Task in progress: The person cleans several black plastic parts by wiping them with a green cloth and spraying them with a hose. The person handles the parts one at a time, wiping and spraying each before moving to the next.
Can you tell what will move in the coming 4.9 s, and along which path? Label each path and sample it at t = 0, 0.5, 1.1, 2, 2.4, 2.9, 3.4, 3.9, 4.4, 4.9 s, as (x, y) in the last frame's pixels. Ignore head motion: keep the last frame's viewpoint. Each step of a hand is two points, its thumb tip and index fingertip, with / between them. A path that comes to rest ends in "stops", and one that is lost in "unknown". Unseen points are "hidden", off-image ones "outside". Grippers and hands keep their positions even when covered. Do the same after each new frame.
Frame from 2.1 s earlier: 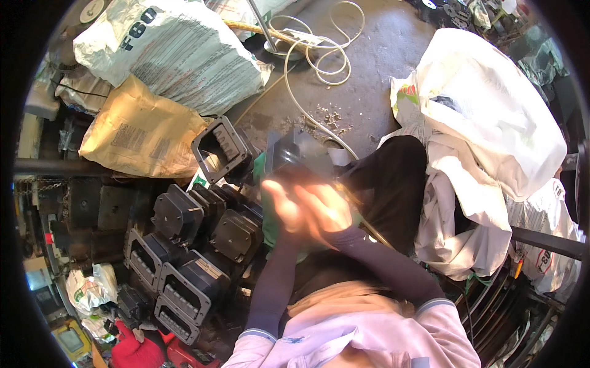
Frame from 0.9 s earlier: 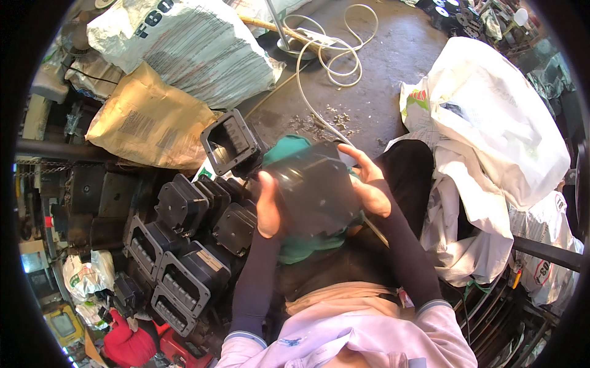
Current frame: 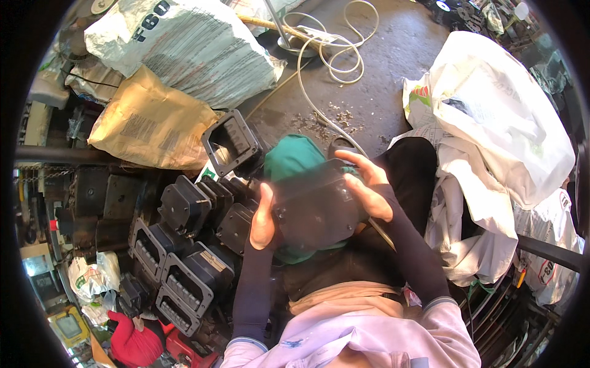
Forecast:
black plastic flanged housing: (315, 206) (307, 222) (268, 188) (280, 206) (283, 196) (277, 170) (274, 171) (263, 180) (272, 180) (283, 184)
green cloth: (295, 158) (295, 158) (310, 187) (324, 219) (340, 213) (307, 193) (317, 169) (310, 146) (324, 191) (313, 226)
left hand: (256, 186)/(293, 182) (271, 174)/(296, 189) (238, 202)/(251, 174) (265, 193)/(261, 167) (262, 201)/(257, 174) (275, 187)/(253, 153) (279, 173)/(261, 152) (256, 157)/(258, 144) (246, 159)/(258, 149) (284, 162)/(262, 148)
right hand: (342, 182)/(336, 157) (339, 201)/(330, 192) (330, 227)/(316, 208) (266, 165)/(274, 145) (361, 179)/(356, 176) (267, 212)/(263, 176) (295, 215)/(284, 194) (299, 198)/(287, 178) (338, 149)/(352, 139) (298, 193)/(294, 169)

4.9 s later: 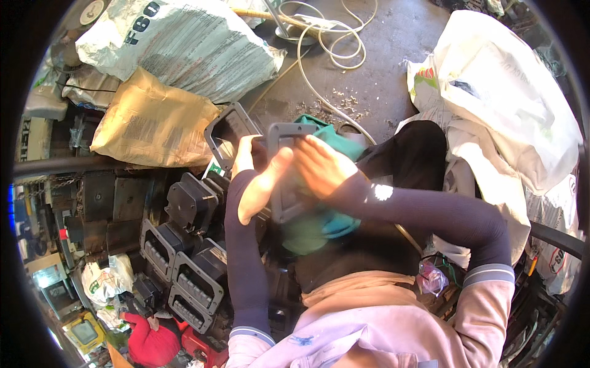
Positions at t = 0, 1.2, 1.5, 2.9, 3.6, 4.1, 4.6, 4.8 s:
black plastic flanged housing: (289, 175) (317, 175) (266, 149) (282, 73) (299, 70) (302, 71) (296, 77) (298, 75)
green cloth: (323, 216) (286, 160) (319, 204) (328, 203) stops
brass spray gun with hose: hidden hidden hidden (354, 113) (335, 90) (351, 95) (365, 121) (372, 133)
left hand: (288, 152)/(266, 139) (330, 203)/(298, 161) (229, 161)/(227, 143) (278, 79)/(264, 82) (296, 78)/(269, 73) (298, 80)/(271, 71) (293, 81)/(263, 75) (294, 81)/(265, 74)
right hand: (305, 183)/(300, 159) (315, 194)/(310, 175) (358, 225)/(356, 209) (352, 131)/(358, 111) (330, 109)/(337, 87) (347, 111)/(354, 95) (364, 138)/(374, 122) (371, 151)/(381, 135)

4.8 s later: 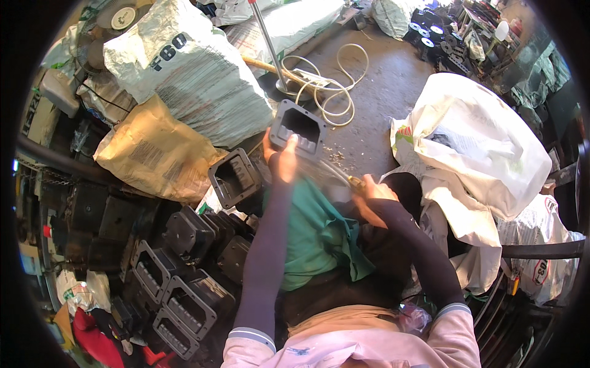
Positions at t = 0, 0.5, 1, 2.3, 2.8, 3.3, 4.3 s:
black plastic flanged housing: (298, 131) (305, 132) (315, 143) (309, 143) (308, 145) (320, 152) (310, 137)
brass spray gun with hose: (357, 184) (360, 173) (356, 153) (358, 186) (342, 166) (365, 157) (347, 154)
left hand: (294, 136)/(270, 126) (296, 134)/(275, 124) (287, 130)/(297, 129) (286, 130)/(283, 131) (284, 129)/(283, 134) (297, 133)/(299, 148) (293, 131)/(294, 131)
right hand: (356, 199)/(364, 186) (358, 190)/(366, 179) (352, 164)/(356, 166) (362, 200)/(372, 192) (348, 175)/(356, 168) (357, 167)/(362, 158) (342, 168)/(347, 153)

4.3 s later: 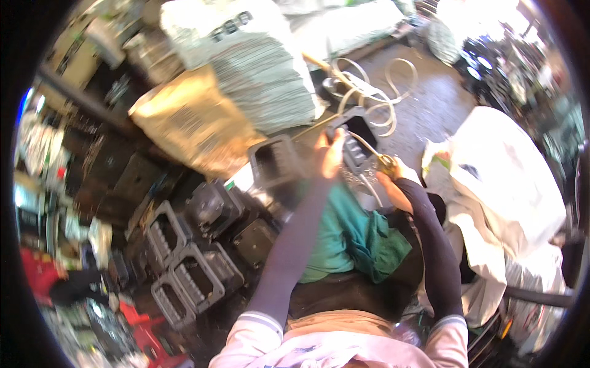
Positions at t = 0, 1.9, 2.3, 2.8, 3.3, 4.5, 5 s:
black plastic flanged housing: (354, 140) (359, 149) (362, 152) (362, 158) (360, 155) (354, 143) (364, 149)
brass spray gun with hose: (386, 164) (389, 172) (398, 167) (388, 181) (388, 189) (385, 200) (401, 161)
left hand: (340, 130)/(340, 131) (346, 137)/(337, 132) (341, 132)/(341, 130) (340, 131)/(349, 131) (338, 130)/(343, 127) (330, 126)/(327, 128) (353, 132)/(349, 130)
right hand: (380, 176)/(386, 163) (381, 186)/(393, 178) (391, 172)/(391, 169) (384, 189)/(387, 195) (384, 199)/(388, 193) (384, 211)/(392, 202) (390, 170)/(394, 161)

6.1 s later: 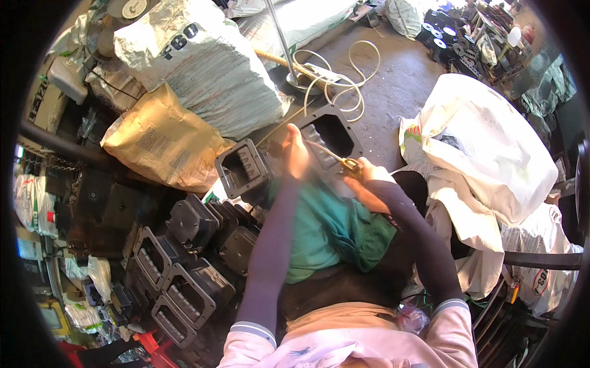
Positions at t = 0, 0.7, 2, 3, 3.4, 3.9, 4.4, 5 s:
black plastic flanged housing: (327, 140) (327, 143) (315, 135) (325, 142) (321, 137) (319, 137) (324, 139) (331, 140)
brass spray gun with hose: (352, 167) (372, 183) (363, 195) (369, 172) (354, 165) (353, 165) (363, 154) (392, 172)
left hand: (292, 124)/(303, 130) (296, 124)/(300, 130) (276, 126)/(287, 131) (282, 124)/(305, 132) (292, 123)/(294, 125) (296, 121)/(286, 122) (303, 123)/(295, 128) (301, 125)/(303, 129)
right hand: (348, 180)/(358, 168) (368, 194)/(369, 185) (362, 213)/(372, 200) (358, 184)/(365, 173) (352, 175)/(364, 163) (355, 175)/(368, 165) (357, 168)/(370, 160) (384, 177)/(388, 169)

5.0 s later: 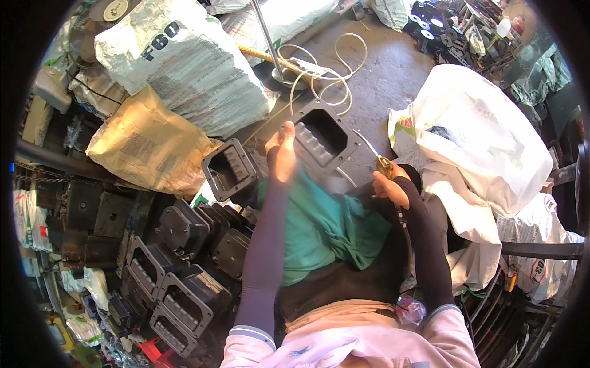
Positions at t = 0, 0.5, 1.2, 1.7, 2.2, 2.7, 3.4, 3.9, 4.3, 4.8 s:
black plastic flanged housing: (321, 136) (314, 137) (317, 139) (319, 140) (322, 141) (313, 134) (310, 133) (321, 152) stops
brass spray gun with hose: (384, 167) (365, 190) (381, 177) (373, 163) (351, 160) (359, 197) (381, 171) (357, 162) (360, 181) (357, 159)
left hand: (289, 122)/(290, 125) (294, 124)/(283, 125) (291, 121)/(288, 125) (292, 125)/(286, 128) (296, 124)/(293, 128) (276, 123)/(284, 131) (276, 125)/(283, 131) (280, 124)/(304, 128) stops
right hand: (376, 171)/(380, 163) (363, 199)/(370, 189) (375, 184)/(382, 179) (366, 172)/(377, 165) (345, 172)/(356, 161) (353, 211)/(362, 198) (376, 181)/(385, 172) (353, 173)/(349, 170) (356, 189)/(363, 198) (350, 170)/(352, 170)

